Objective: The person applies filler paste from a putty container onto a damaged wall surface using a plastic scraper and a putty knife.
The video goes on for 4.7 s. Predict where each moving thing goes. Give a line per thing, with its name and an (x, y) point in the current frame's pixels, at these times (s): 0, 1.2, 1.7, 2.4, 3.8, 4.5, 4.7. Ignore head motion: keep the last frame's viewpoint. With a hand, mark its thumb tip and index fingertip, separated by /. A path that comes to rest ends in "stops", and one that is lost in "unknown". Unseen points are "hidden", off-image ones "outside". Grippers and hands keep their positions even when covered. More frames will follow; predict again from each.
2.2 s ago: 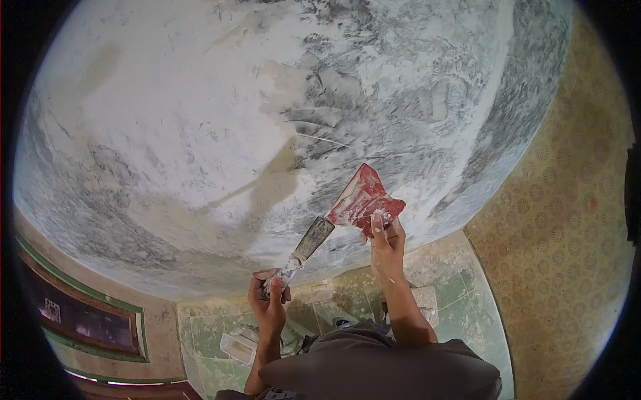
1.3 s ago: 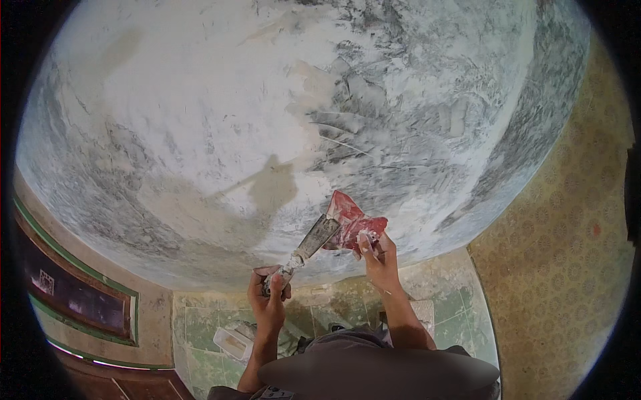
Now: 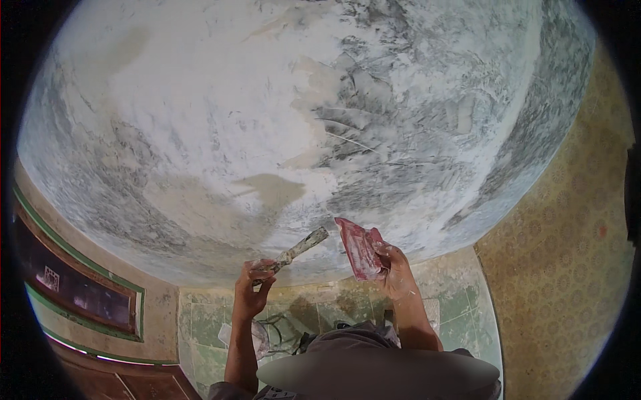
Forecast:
red plastic scraper: (363, 250) (326, 70) (317, 63) (340, 47) (341, 200) (338, 217) (340, 216)
metal putty knife: (289, 255) (227, 253) (227, 250) (234, 254) (323, 254) (322, 264) (321, 263)
left hand: (275, 279)/(267, 273) (214, 273)/(215, 270) (213, 269)/(215, 266) (219, 273)/(220, 267) (286, 275)/(293, 271) (286, 282)/(293, 276) (286, 282)/(293, 276)
right hand: (381, 245)/(374, 242) (338, 104)/(317, 71) (332, 96)/(305, 68) (357, 83)/(328, 55) (370, 208)/(359, 214) (370, 221)/(354, 229) (369, 224)/(354, 230)

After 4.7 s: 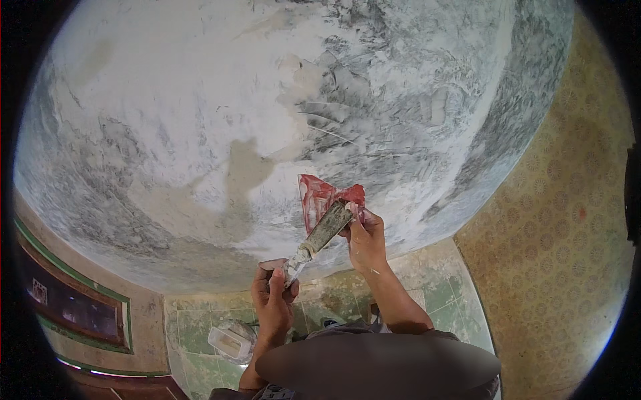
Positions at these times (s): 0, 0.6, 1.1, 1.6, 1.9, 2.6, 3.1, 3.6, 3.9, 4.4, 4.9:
red plastic scraper: (324, 201) (360, 217) (328, 242) (327, 245) (338, 240) (335, 252) (353, 233) (329, 229) (319, 234) (296, 248) (320, 182)
metal putty knife: (309, 248) (278, 233) (288, 228) (292, 233) (299, 235) (297, 260) (291, 238) (274, 246) (262, 247) (259, 247) (230, 223)
left hand: (275, 269)/(282, 263) (254, 262)/(257, 253) (262, 255)/(268, 250) (274, 256)/(274, 252) (278, 258)/(277, 253) (293, 266)/(288, 260) (276, 269)/(274, 264) (248, 273)/(258, 271) (238, 272)/(248, 268) (233, 274)/(240, 269) (220, 254)/(220, 252)
right hand: (352, 207)/(338, 213) (382, 217)/(373, 216) (343, 234)/(345, 239) (341, 229)/(336, 238) (354, 228)/(351, 237) (343, 234)/(343, 243) (372, 221)/(369, 229) (345, 220)/(347, 225) (332, 228)/(332, 233) (310, 232)/(315, 242) (335, 189)/(333, 193)

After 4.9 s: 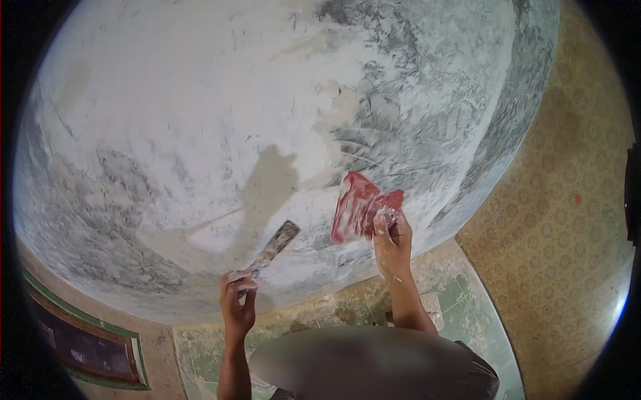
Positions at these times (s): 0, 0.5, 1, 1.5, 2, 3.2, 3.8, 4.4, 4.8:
red plastic scraper: (364, 208) (355, 126) (360, 130) (349, 122) (357, 117) (367, 122) (338, 116) (356, 273) (310, 330)
metal putty knife: (264, 257) (213, 269) (209, 266) (212, 267) (213, 268) (227, 271) (252, 286) (282, 307) (293, 351)
left hand: (258, 290)/(259, 289) (217, 299)/(210, 300) (213, 299)/(206, 296) (216, 298)/(210, 298) (215, 298)/(208, 296) (230, 297)/(223, 296) (257, 316)/(249, 315) (269, 334)/(276, 330) (270, 362)/(276, 365)
right hand: (380, 214)/(377, 218) (356, 158)/(349, 132) (355, 163)/(349, 134) (342, 158)/(337, 129) (355, 152)/(344, 125) (376, 154)/(361, 135) (354, 148)/(333, 131) (365, 279)/(363, 276) (322, 320)/(319, 327)

